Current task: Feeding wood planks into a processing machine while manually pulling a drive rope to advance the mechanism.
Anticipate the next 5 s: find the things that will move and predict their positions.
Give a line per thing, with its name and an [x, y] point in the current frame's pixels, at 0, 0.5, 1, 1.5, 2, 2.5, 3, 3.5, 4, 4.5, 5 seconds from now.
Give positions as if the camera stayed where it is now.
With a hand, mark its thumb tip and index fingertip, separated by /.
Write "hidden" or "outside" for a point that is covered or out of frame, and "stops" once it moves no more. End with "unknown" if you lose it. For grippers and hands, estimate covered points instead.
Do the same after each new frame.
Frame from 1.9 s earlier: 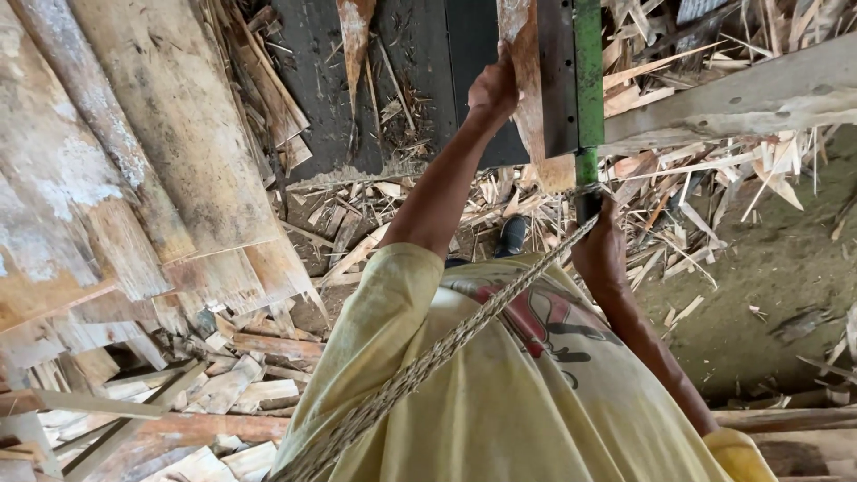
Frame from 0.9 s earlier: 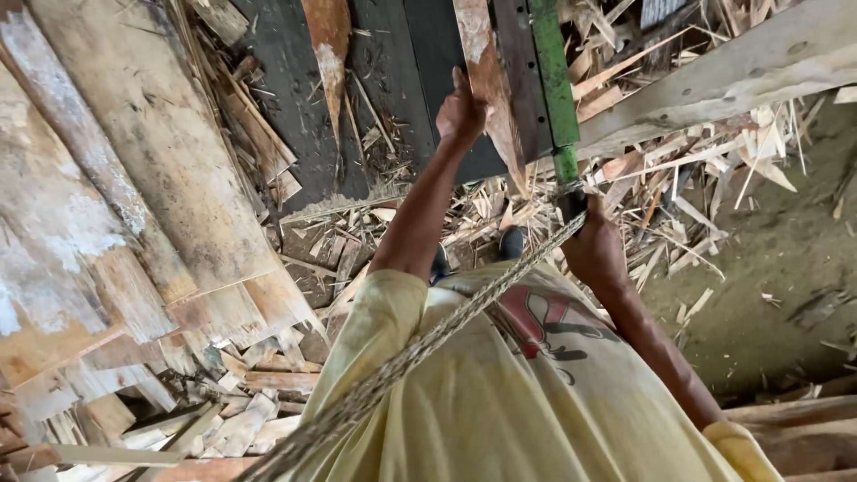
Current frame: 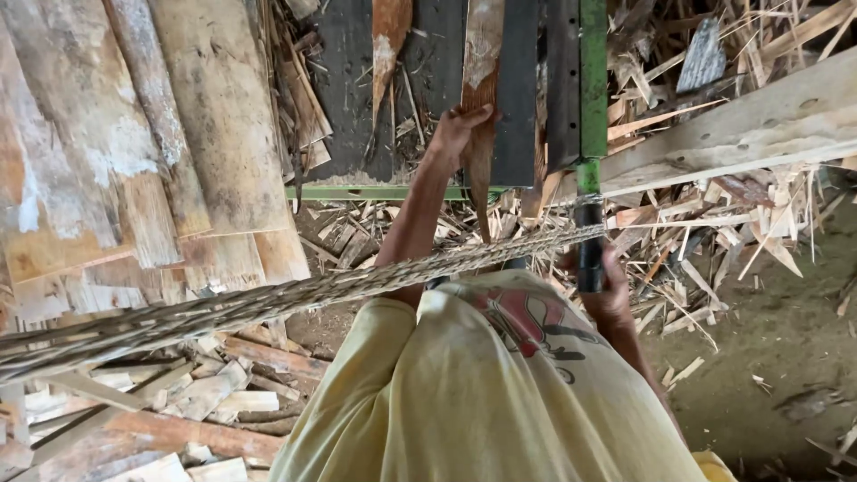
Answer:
green cutter blade lever with black handle: [589, 100] [599, 121] [599, 121] [593, 123] [609, 126] [582, 120] [635, 138] [580, 123] [508, 68] stops
long brown wood strip with white patches: [482, 54] [448, 102] [441, 86] [288, 61] [296, 102] [290, 101] [348, 64] [291, 104] [289, 147] [293, 214] [7, 358]
left hand: [489, 105]/[497, 114] [471, 124]/[477, 121] [446, 82]/[446, 71] [348, 68]/[337, 70] [374, 97]/[371, 102] [378, 100]/[383, 105] [365, 88]/[375, 95] [366, 104]/[373, 100] [380, 168]/[362, 160] [369, 254]/[357, 237] outside
right hand: [582, 252]/[575, 227] [545, 244]/[540, 239] [560, 259]/[560, 258] [623, 216]/[599, 195] [615, 231]/[614, 211] [564, 235]/[587, 209] [642, 203]/[640, 166] [564, 233]/[584, 204] [575, 218]/[575, 209] [502, 263]/[505, 251] [144, 355]/[145, 288]

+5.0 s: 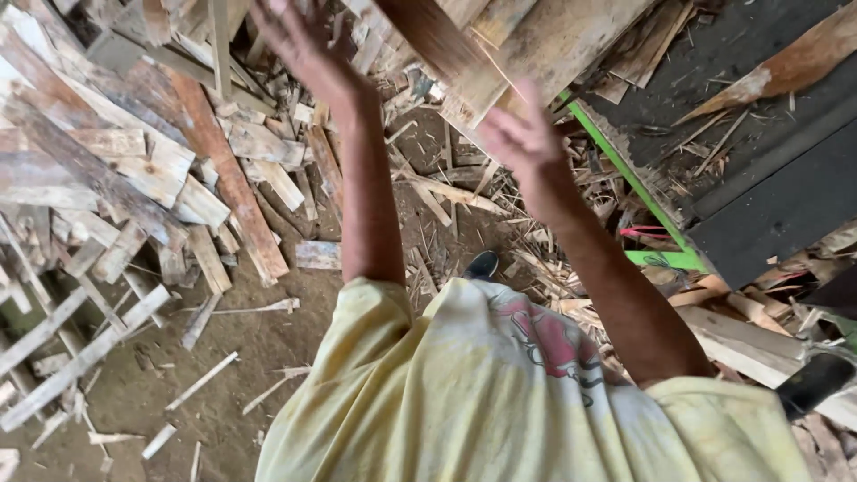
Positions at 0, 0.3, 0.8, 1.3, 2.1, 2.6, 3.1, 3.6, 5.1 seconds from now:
wood strip with black and white stains: hidden hidden hidden hidden hidden outside outside outside [639, 88]
left hand: [300, 33]/[288, 1] [446, 136]/[438, 116] [591, 268]/[603, 257] [505, 305]/[503, 303] [539, 316]/[539, 312] [611, 256]/[611, 261] outside outside [493, 164]/[495, 172]
right hand: [509, 136]/[542, 89] [511, 248]/[507, 240] [632, 288]/[632, 287] [638, 270]/[648, 275] [712, 273]/[702, 276] [804, 326]/[803, 324] outside outside outside

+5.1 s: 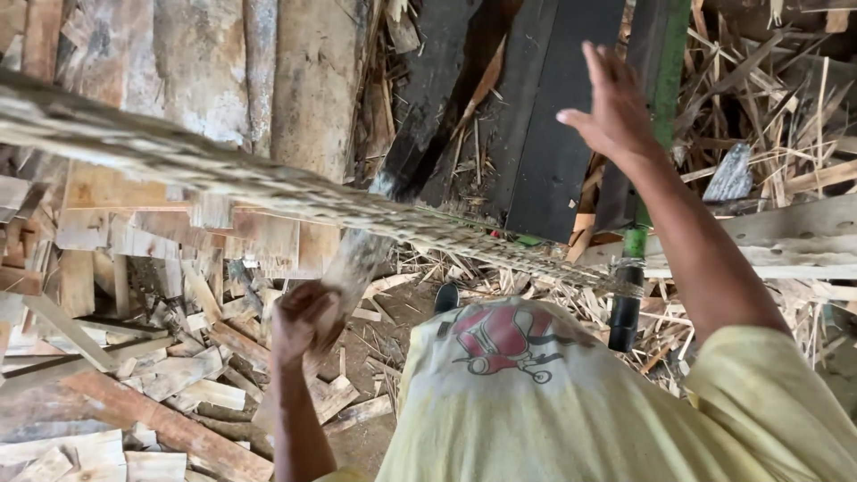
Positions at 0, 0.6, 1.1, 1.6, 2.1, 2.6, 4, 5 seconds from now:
green cutter blade lever with black handle: [660, 114] [660, 114] [660, 114] [660, 114] [660, 114] [660, 114] [660, 206] [631, 223]
wood strip with black and white stains: [395, 181] [335, 229] [264, 46] [412, 9] [345, 7] [391, 84] stops
medium tan-brown wood strip: hidden [463, 61] [441, 92] [468, 134] [521, 97] [521, 101] [506, 152] [507, 160]
left hand: [330, 295]/[338, 299] [303, 342]/[293, 323] [331, 174]/[333, 177] [386, 108]/[384, 120] [339, 50]/[330, 48] [343, 203]/[347, 192] [433, 133]/[433, 131] [444, 145]/[449, 145]
right hand: [560, 120]/[590, 47] [489, 36]/[470, 18] [385, 2]/[401, 25] [452, 80]/[451, 78] [581, 25]/[581, 34] [611, 57]/[600, 59] [637, 306]/[650, 283] [612, 299]/[629, 284]

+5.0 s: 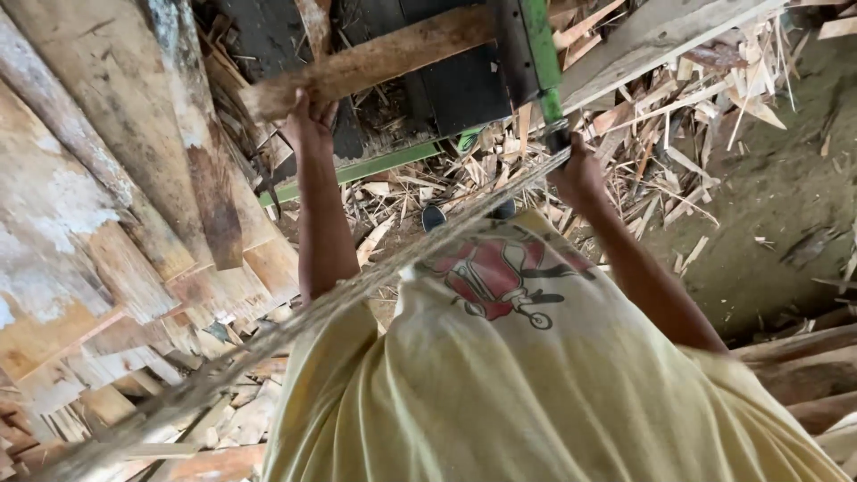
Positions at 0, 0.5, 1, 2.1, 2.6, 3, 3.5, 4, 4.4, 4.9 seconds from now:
green cutter blade lever with black handle: [537, 51] [584, 24] [519, 28] [485, 9] [474, 14] [437, 3] [416, 93] [384, 68] [446, 0] [490, 3]
wood strip with black and white stains: [190, 100] [190, 100] [190, 100] [190, 100] [190, 100] [190, 100] [190, 100] [190, 100] [166, 132] [194, 99]
medium tan-brown wood strip: [375, 62] [312, 26] [374, 62] [261, 29] [351, 40] [357, 56] [141, 321] hidden hidden hidden
left hand: [300, 92]/[307, 89] [227, 60]/[246, 50] [286, 98]/[293, 92] [218, 91]/[225, 86] [328, 126]/[286, 122] [337, 147]/[328, 155] [178, 332]/[181, 329] unknown
right hand: [557, 150]/[567, 122] [606, 126]/[597, 105] [544, 160]/[556, 126] [549, 166]/[549, 139] [543, 163]/[543, 142] [536, 157]/[537, 138] [524, 169]/[536, 165] [520, 162]/[524, 146] [549, 152]/[551, 134] [558, 159]/[559, 139]

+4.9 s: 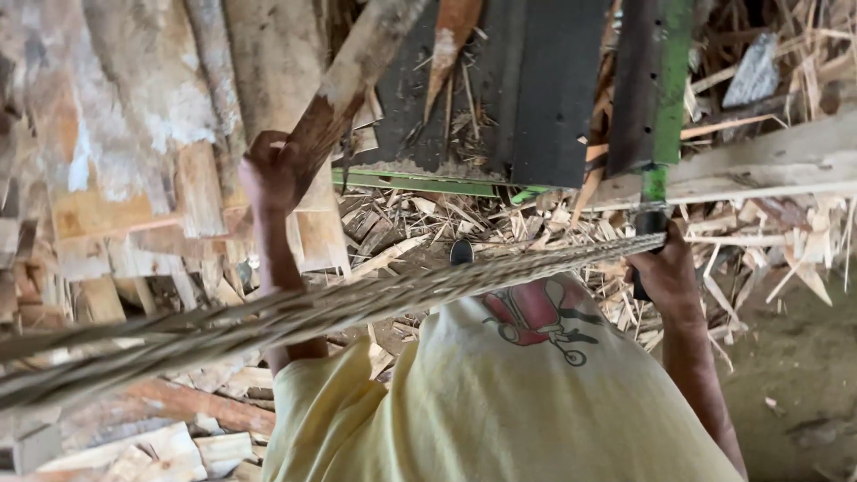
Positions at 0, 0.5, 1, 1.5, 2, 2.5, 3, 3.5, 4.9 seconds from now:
green cutter blade lever with black handle: [667, 94] [662, 135] [728, 130] [634, 133] [655, 145] [621, 152] [625, 133] [633, 84] [624, 91]
short pointed orange-brown wood strip: [453, 29] [453, 29] [453, 29] [453, 29] [453, 29] [453, 29] [453, 29] [453, 29] [454, 12]
wood strip with black and white stains: [362, 60] [524, 101] [536, 93] [521, 96] [488, 151] [476, 190] [220, 214] hidden hidden
left hand: [289, 143]/[289, 141] [429, 91]/[426, 88] [439, 73]/[437, 67] [442, 84]/[443, 80] [450, 186]/[454, 185] [459, 234]/[460, 219] [228, 259]/[233, 245] [222, 81]/[240, 87] [458, 91]/[449, 82]
right hand: [631, 246]/[638, 230] [642, 241]/[644, 232] [729, 236]/[730, 208] [613, 231]/[627, 227] [619, 236]/[634, 222] [590, 233]/[597, 216] [586, 232]/[599, 223] [594, 229]/[606, 219] [589, 224]/[602, 213]

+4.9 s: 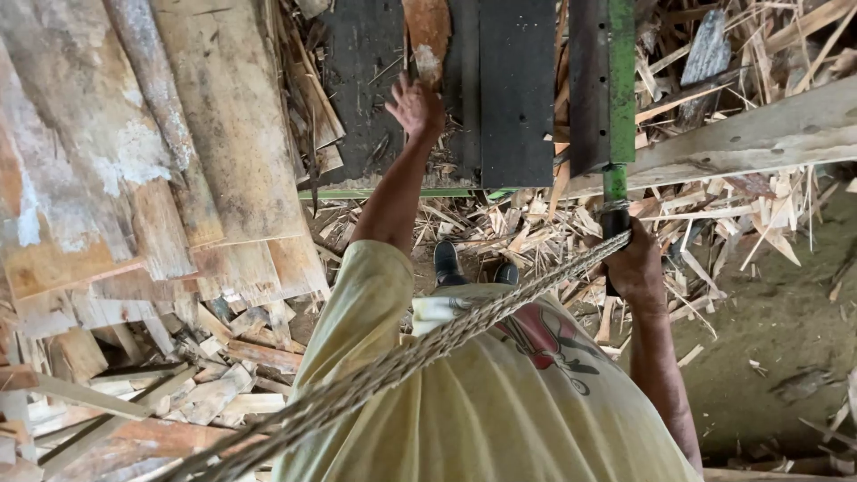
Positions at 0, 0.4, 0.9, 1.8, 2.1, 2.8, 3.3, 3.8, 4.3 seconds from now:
green cutter blade lever with black handle: [616, 94] [621, 102] [624, 113] [620, 131] [584, 132] [620, 119] [611, 114] [621, 119] [602, 121]
short pointed orange-brown wood strip: [427, 29] [445, 32] [532, 68] [533, 86] [533, 85] [506, 70] [515, 76] [532, 89] [541, 95]
left hand: [436, 98]/[426, 89] [450, 101]/[444, 82] [523, 134]/[513, 111] [523, 130]/[514, 101] [522, 132]/[513, 103] [534, 106]/[509, 83] [503, 88]/[507, 94] [522, 83]/[520, 58] [532, 77]/[530, 63]
right hand: [592, 236]/[603, 221] [598, 241]/[610, 233] [603, 245]/[612, 227] [602, 249]/[611, 230] [566, 246]/[573, 233] [594, 237]/[607, 223] [600, 251]/[611, 225] [593, 248]/[623, 218] [586, 244]/[602, 221]

